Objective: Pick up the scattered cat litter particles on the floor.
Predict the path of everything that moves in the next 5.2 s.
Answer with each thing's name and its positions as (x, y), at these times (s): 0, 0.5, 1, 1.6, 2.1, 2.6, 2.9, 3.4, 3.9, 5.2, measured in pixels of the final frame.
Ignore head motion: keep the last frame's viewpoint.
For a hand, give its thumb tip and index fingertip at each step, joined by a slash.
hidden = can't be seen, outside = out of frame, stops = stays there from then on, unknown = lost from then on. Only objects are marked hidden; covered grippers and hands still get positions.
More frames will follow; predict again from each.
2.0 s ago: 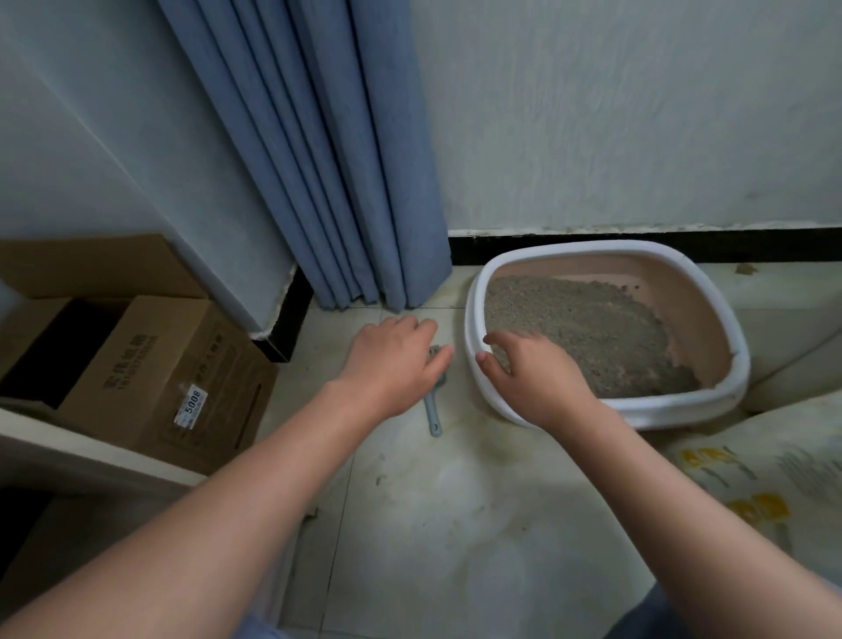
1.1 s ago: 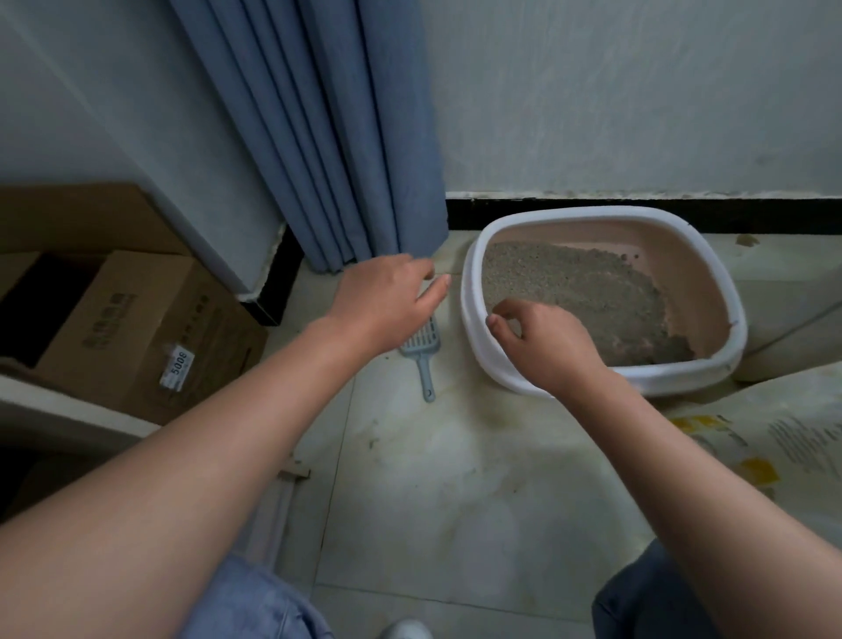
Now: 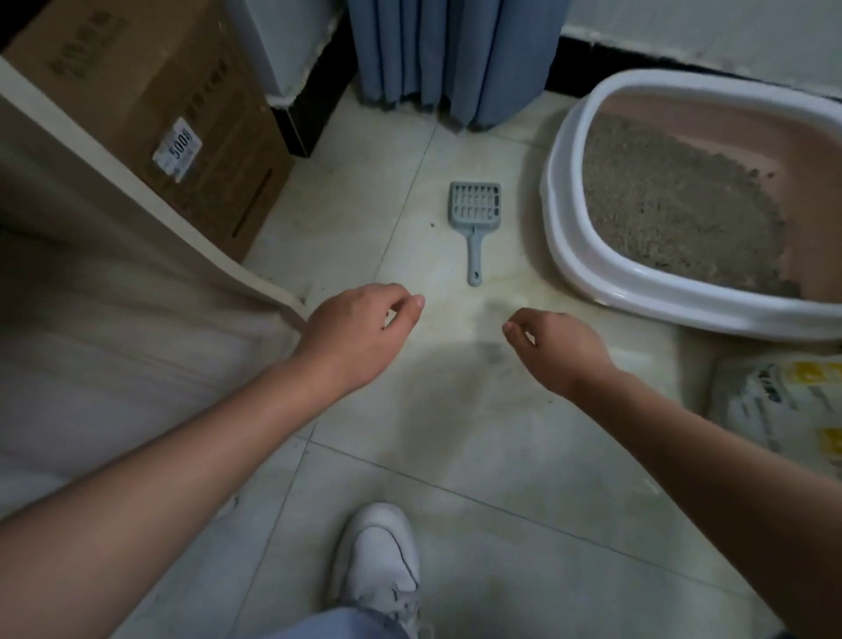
small gray cat litter particles: hidden hidden hidden (550, 377) (471, 340) (401, 340) (412, 336) (428, 331) (430, 322) (415, 289)
left hand: (419, 294)/(405, 314) (481, 366)/(461, 362) (466, 368)/(453, 359) (451, 326)/(453, 350) (424, 336)/(458, 350) (396, 318)/(426, 323) (396, 312)/(433, 315) (419, 298)/(450, 300) (426, 285)/(458, 290) (408, 253)/(441, 255)
right hand: (507, 320)/(511, 332) (597, 349)/(590, 349) (557, 401)/(563, 395) (549, 376)/(552, 383) (472, 336)/(474, 342) (417, 339)/(403, 334) (400, 332)/(401, 326) (498, 298)/(499, 286) (503, 294)/(535, 266) (478, 264)/(514, 240)

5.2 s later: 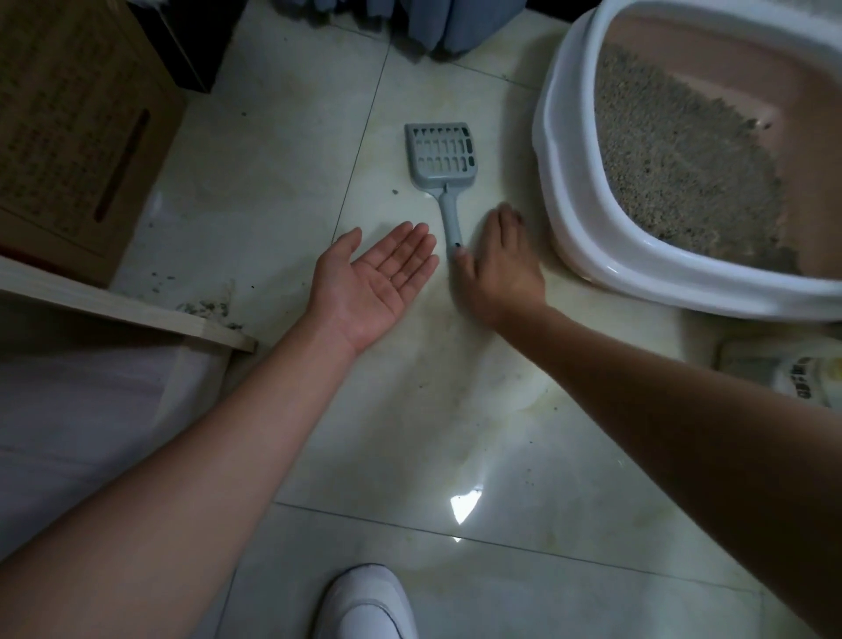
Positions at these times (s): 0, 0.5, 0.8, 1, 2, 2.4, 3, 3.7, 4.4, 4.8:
small gray cat litter particles: (383, 283) (373, 274) (386, 296) (388, 302) (388, 313) (394, 310) (390, 316) (387, 330) (403, 354) (413, 351)
left hand: (371, 233)/(416, 234) (362, 218)/(411, 224) (376, 243)/(424, 246) (379, 247)/(426, 250) (378, 255)/(426, 258) (384, 253)/(432, 257) (378, 257)/(427, 260) (376, 273)/(424, 276) (394, 300)/(441, 309) (400, 301)/(451, 311)
right hand: (461, 242)/(502, 208) (470, 145)/(513, 140) (465, 255)/(499, 210) (474, 330)/(496, 277) (482, 313)/(506, 265) (482, 233)/(517, 192) (493, 330)/(507, 279) (503, 331)/(512, 282) (507, 331)/(511, 325) (486, 330)/(491, 336)

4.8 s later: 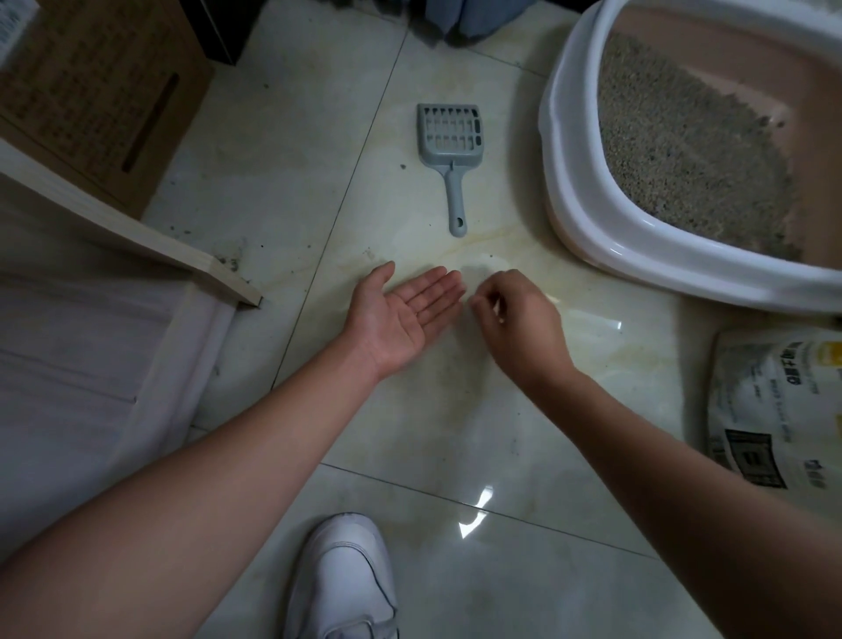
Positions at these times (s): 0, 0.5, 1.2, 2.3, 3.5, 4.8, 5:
small gray cat litter particles: (408, 316) (408, 310) (391, 305) (401, 302) stops
left hand: (398, 266)/(447, 280) (401, 267)/(445, 269) (388, 265)/(431, 260) (399, 266)/(442, 261) (399, 266)/(443, 266) stops
right hand: (479, 299)/(484, 304) (452, 295)/(445, 298) (503, 294)/(501, 296) (489, 291)/(487, 284) (502, 271)/(501, 265) (498, 252)/(500, 245) (500, 254)/(494, 253)

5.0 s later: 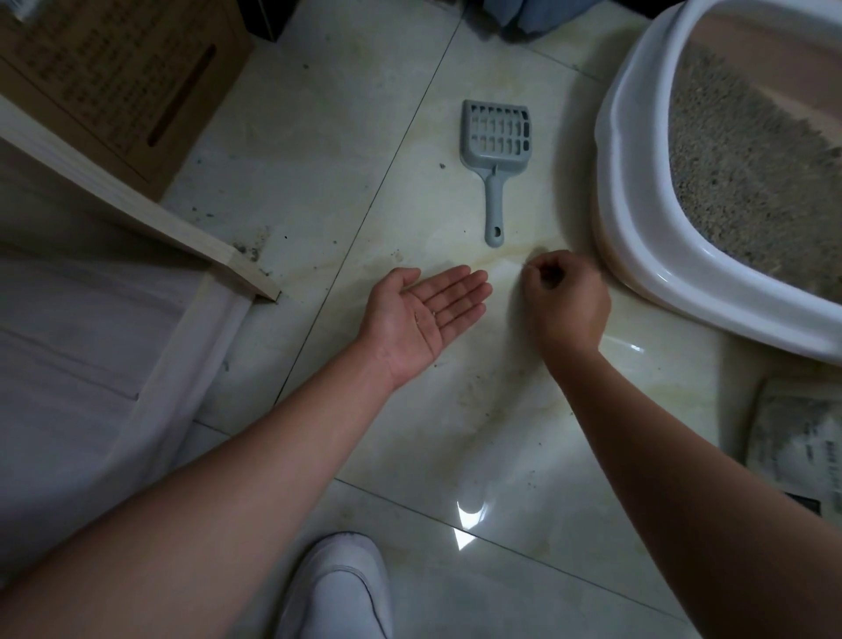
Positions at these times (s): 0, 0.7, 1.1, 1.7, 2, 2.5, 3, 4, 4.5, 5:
small gray cat litter particles: (426, 316) hidden hidden (471, 362) (454, 344) (398, 295) (376, 287) (368, 286) (372, 293) (380, 301)
left hand: (424, 278)/(472, 280) (417, 276)/(466, 280) (430, 281)/(477, 288) (483, 325)/(524, 332) (466, 303)/(506, 307) (397, 254)/(438, 247) (372, 247)/(412, 237) (365, 242)/(406, 232) (367, 250)/(409, 241) (374, 259)/(416, 254)
right hand: (537, 270)/(530, 268) (432, 309)/(434, 309) (446, 312)/(440, 303) (594, 406)/(606, 400) (562, 393)/(579, 393) (484, 369)/(475, 385) (550, 324)/(537, 333) (490, 333)/(482, 323) (477, 304)/(473, 311) (444, 365)/(438, 360)

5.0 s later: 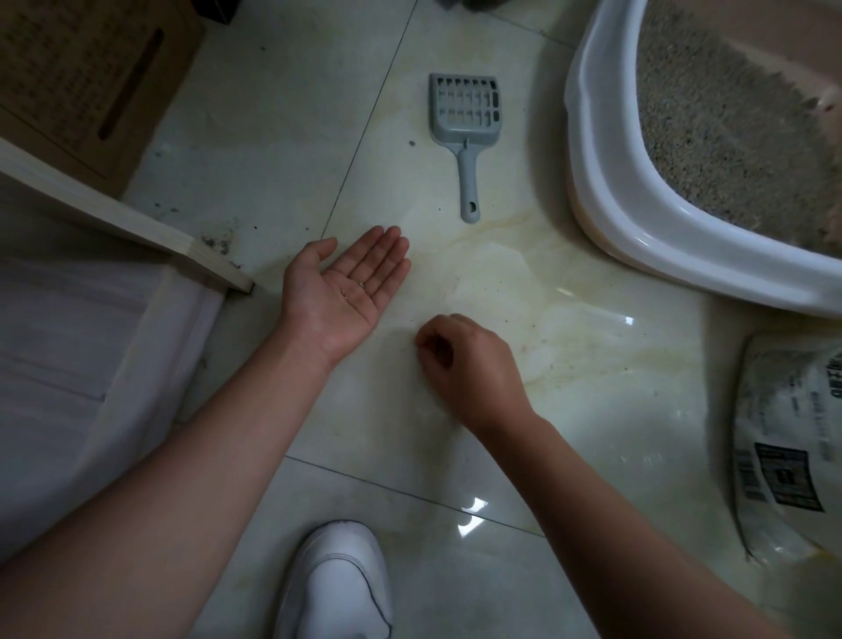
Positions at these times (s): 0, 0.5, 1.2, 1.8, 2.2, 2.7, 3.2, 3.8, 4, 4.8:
small gray cat litter particles: (357, 286) (362, 285) (343, 271) (328, 259) (315, 254) (319, 252) (315, 251) (335, 260) (358, 255) (398, 236)
left hand: (346, 243)/(390, 234) (351, 244)/(394, 237) (392, 254)/(436, 251) (317, 216)/(358, 204) (296, 211)/(337, 195) (300, 209)/(344, 196) (291, 210)/(337, 197) (328, 232)/(370, 218) (350, 224)/(392, 211) (398, 196)/(441, 194)
right hand: (427, 346)/(420, 342) (432, 336)/(426, 346) (396, 270)/(392, 257) (452, 194)/(452, 199) (410, 163)/(413, 133) (433, 134)/(426, 132) (419, 136)/(423, 131) (337, 250)/(335, 252) (384, 223)/(381, 235) (496, 199)/(507, 175)

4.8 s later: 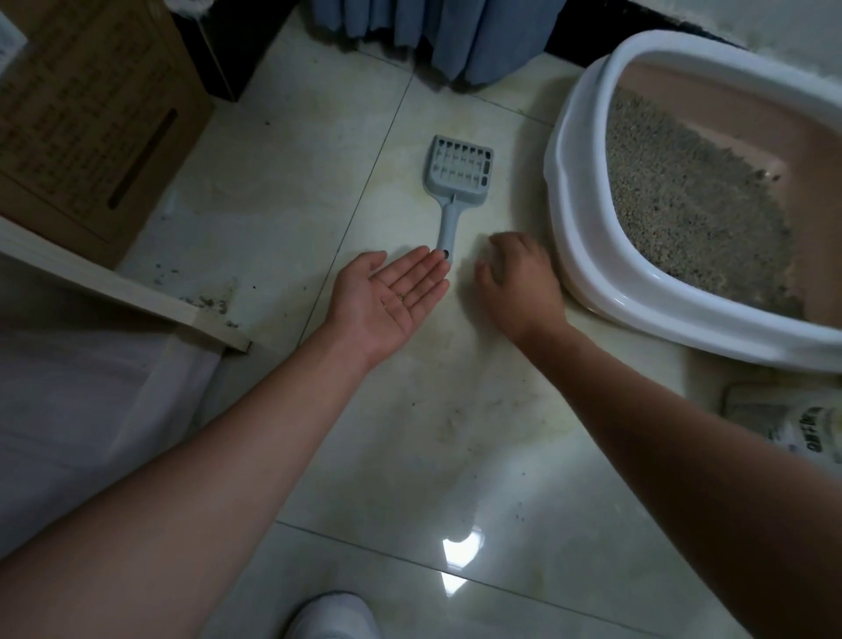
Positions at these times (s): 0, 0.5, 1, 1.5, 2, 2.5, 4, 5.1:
right hand: (484, 261)/(494, 239) (478, 192)/(497, 191) (459, 242)/(486, 206) (470, 223)/(480, 204) (493, 201)/(484, 205) (414, 289)/(418, 294) unknown

